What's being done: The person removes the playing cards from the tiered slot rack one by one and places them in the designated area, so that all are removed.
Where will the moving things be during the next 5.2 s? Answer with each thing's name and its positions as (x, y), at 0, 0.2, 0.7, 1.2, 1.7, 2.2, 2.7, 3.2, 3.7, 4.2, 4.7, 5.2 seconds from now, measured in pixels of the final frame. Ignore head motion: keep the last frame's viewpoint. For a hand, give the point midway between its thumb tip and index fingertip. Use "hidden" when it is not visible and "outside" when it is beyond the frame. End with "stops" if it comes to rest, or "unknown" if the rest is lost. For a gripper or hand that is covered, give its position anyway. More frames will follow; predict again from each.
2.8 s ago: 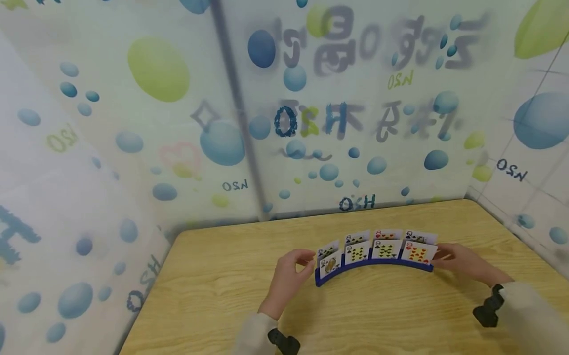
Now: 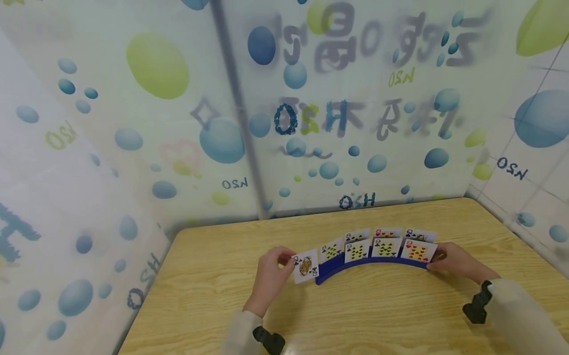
queen of clubs playing card: (306, 266) (293, 264) (252, 260) (221, 259) (204, 261) (196, 264) (197, 265) (203, 271) stops
left hand: (290, 258) (278, 255) (237, 250) (207, 249) (187, 250) (179, 251) (183, 250) (189, 257) (191, 262) (191, 263) (191, 262) (208, 247)

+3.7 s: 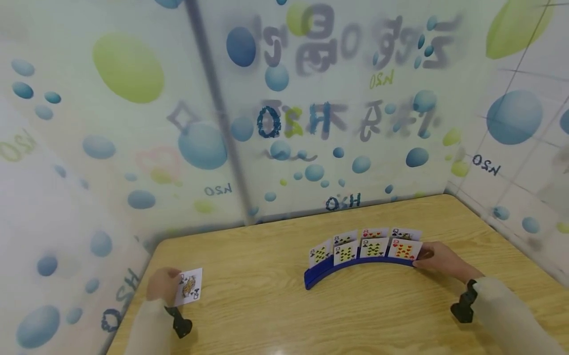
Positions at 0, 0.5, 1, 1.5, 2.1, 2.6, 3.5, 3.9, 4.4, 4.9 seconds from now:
ten of clubs playing card: (320, 253) (320, 253) (320, 253) (320, 253) (320, 253) (320, 253) (321, 254) (321, 254) (312, 252) (293, 251)
left hand: (173, 275) (173, 277) (174, 275) (192, 258) (247, 242) (283, 247) (311, 251) (310, 253) (299, 248) (279, 245)

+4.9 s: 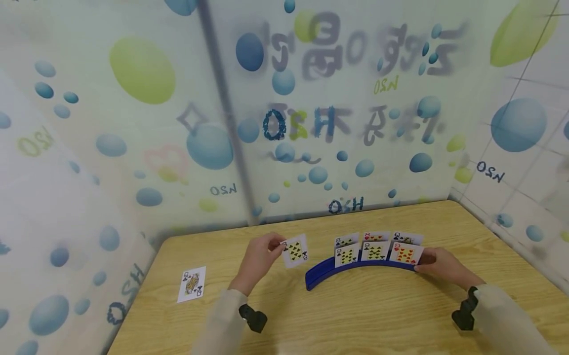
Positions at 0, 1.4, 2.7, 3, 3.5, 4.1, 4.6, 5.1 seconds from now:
ten of clubs playing card: (295, 251) (229, 268) (220, 277) stops
left hand: (281, 245) (216, 254) (205, 264) (204, 267) (204, 268) (205, 270) (205, 268) (219, 254)

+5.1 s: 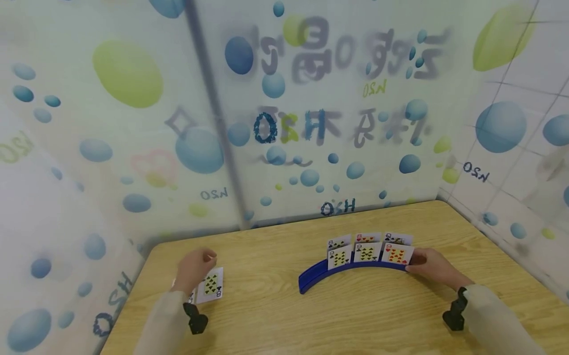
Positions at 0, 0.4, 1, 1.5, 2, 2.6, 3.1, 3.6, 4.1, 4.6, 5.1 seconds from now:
ten of spades playing card: (339, 257) (339, 257) (339, 257) (339, 257) (339, 258) (340, 258) (337, 259) (327, 260) (304, 267) (275, 269) (251, 271)
left hand: (211, 260) (242, 255) (297, 257) (321, 251) (326, 252) (327, 254) (324, 255) (312, 256) (289, 262) (259, 262) (235, 260)

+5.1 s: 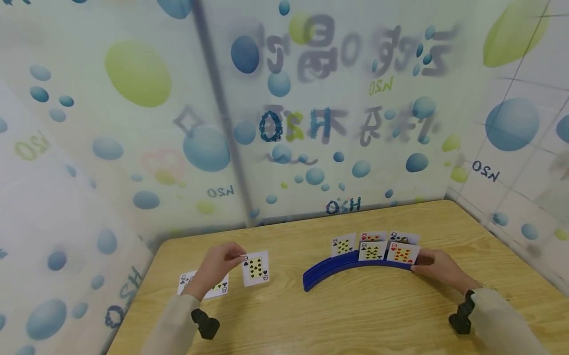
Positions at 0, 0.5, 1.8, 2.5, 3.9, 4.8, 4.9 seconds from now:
ten of spades playing card: (256, 268) (247, 271) (242, 273) stops
left hand: (241, 257) (232, 258) (227, 263) (228, 264) (299, 240) (332, 242) (332, 242)

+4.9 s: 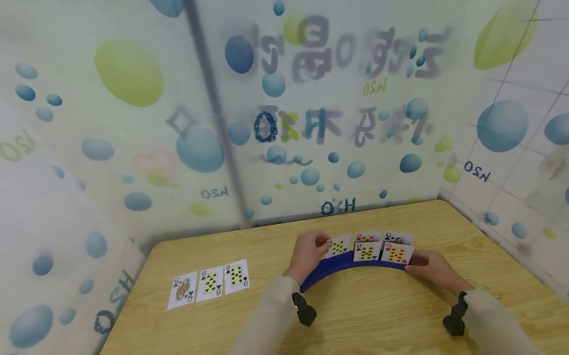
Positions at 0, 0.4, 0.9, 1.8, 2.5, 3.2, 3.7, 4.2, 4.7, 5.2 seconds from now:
ten of spades playing card: (338, 247) (332, 246) (321, 245) (278, 257) (266, 263) (264, 268) stops
left hand: (327, 242) (320, 239) (307, 237) (263, 247) (251, 251) (249, 256) (248, 259) (249, 260) (249, 259) (268, 242)

